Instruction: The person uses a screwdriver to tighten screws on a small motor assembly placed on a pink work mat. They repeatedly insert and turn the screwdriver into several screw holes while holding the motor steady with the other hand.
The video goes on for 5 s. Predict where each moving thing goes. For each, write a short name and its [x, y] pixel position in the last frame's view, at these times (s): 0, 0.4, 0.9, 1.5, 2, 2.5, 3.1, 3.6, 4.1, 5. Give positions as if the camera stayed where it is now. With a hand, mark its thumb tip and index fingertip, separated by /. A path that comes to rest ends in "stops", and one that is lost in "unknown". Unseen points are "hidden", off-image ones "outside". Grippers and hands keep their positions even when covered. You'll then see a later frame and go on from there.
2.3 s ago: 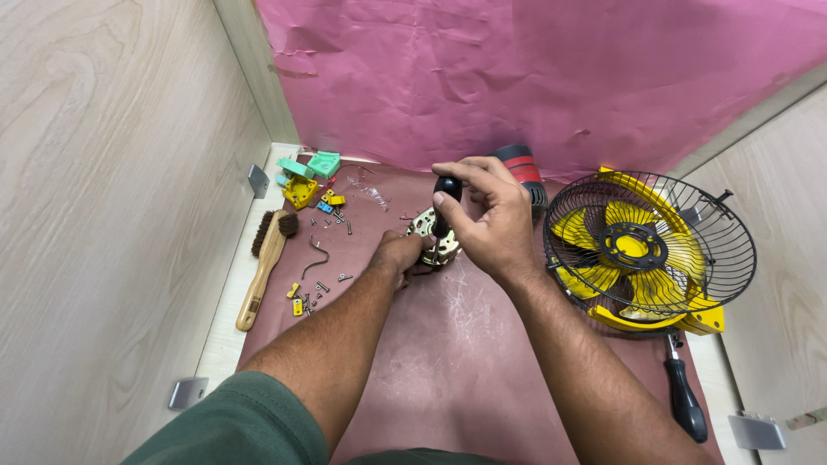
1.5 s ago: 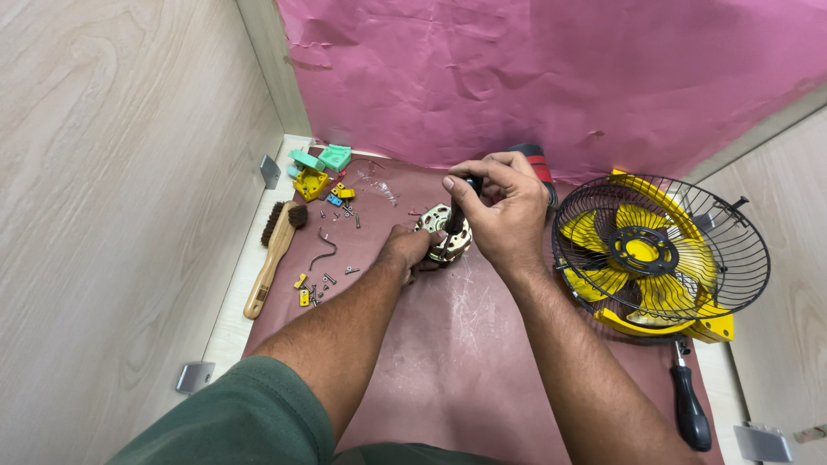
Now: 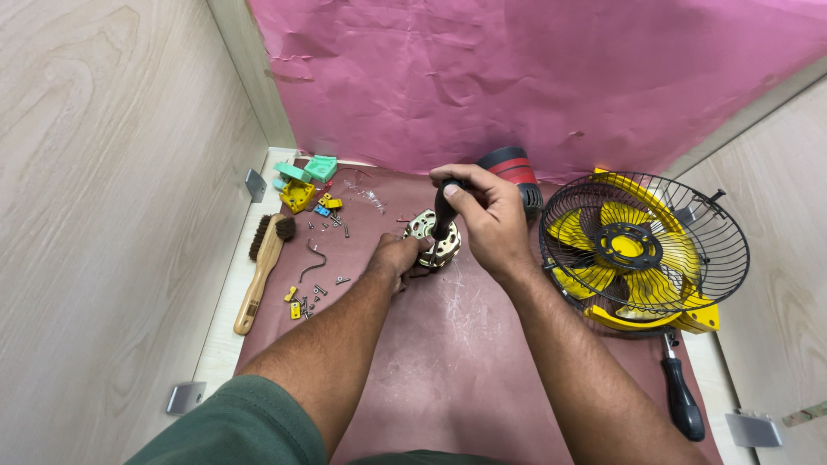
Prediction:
black-handled screwdriver: [445, 214] [444, 215] [450, 218] [439, 222] [443, 218] [447, 217] [452, 213] [448, 214] [471, 209] [514, 230]
left hand: [431, 241]/[421, 246] [432, 241]/[410, 245] [432, 240]/[409, 245] [428, 240]/[409, 244] [430, 241]/[423, 239] [432, 241]/[414, 248] [432, 239]/[410, 246] [432, 240]/[410, 244] [433, 236]/[424, 260] [429, 263]/[435, 263]
right hand: [443, 190]/[435, 173] [439, 194]/[438, 172] [442, 193]/[445, 175] [430, 206]/[431, 178] [436, 201]/[440, 174] [435, 191]/[442, 176] [447, 197]/[445, 170] [456, 199]/[451, 160] [496, 184]/[502, 154] [556, 200]/[567, 184]

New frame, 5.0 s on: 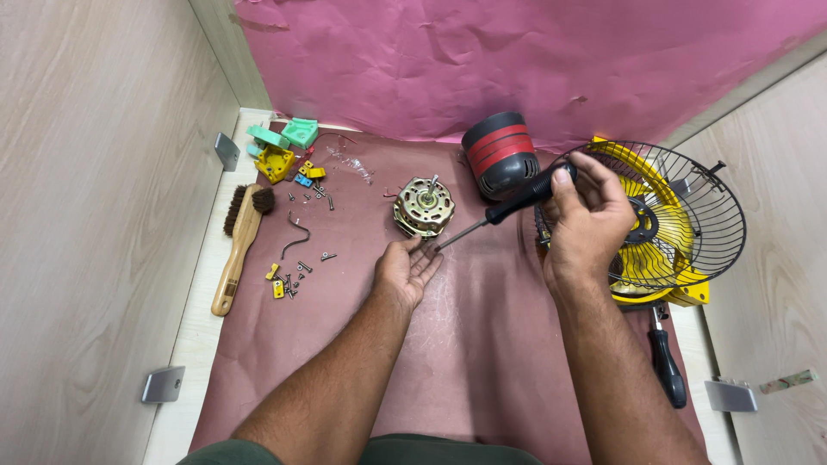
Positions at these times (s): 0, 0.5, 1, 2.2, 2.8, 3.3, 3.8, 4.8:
black-handled screwdriver: [512, 205] [476, 180] [465, 179] [452, 195] stops
left hand: [416, 237]/[422, 237] [411, 226]/[417, 231] [423, 211]/[420, 229] [419, 218]/[413, 231] stops
right hand: [559, 174]/[572, 155] [507, 143]/[520, 117] [485, 151]/[497, 126] [466, 170]/[469, 140] [454, 174]/[460, 146] [452, 172]/[462, 153] [458, 171]/[454, 143] [466, 184]/[454, 153]

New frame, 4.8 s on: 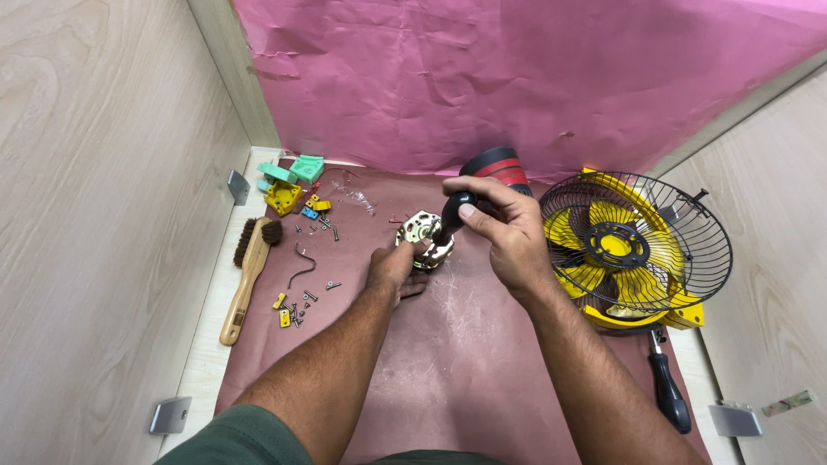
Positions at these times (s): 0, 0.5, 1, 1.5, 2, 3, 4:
right hand: [463, 209]/[451, 182] [457, 201]/[453, 179] [455, 208]/[467, 167] [463, 215]/[466, 169] [457, 210]/[453, 169] [468, 204]/[460, 172] [476, 207]/[487, 177]

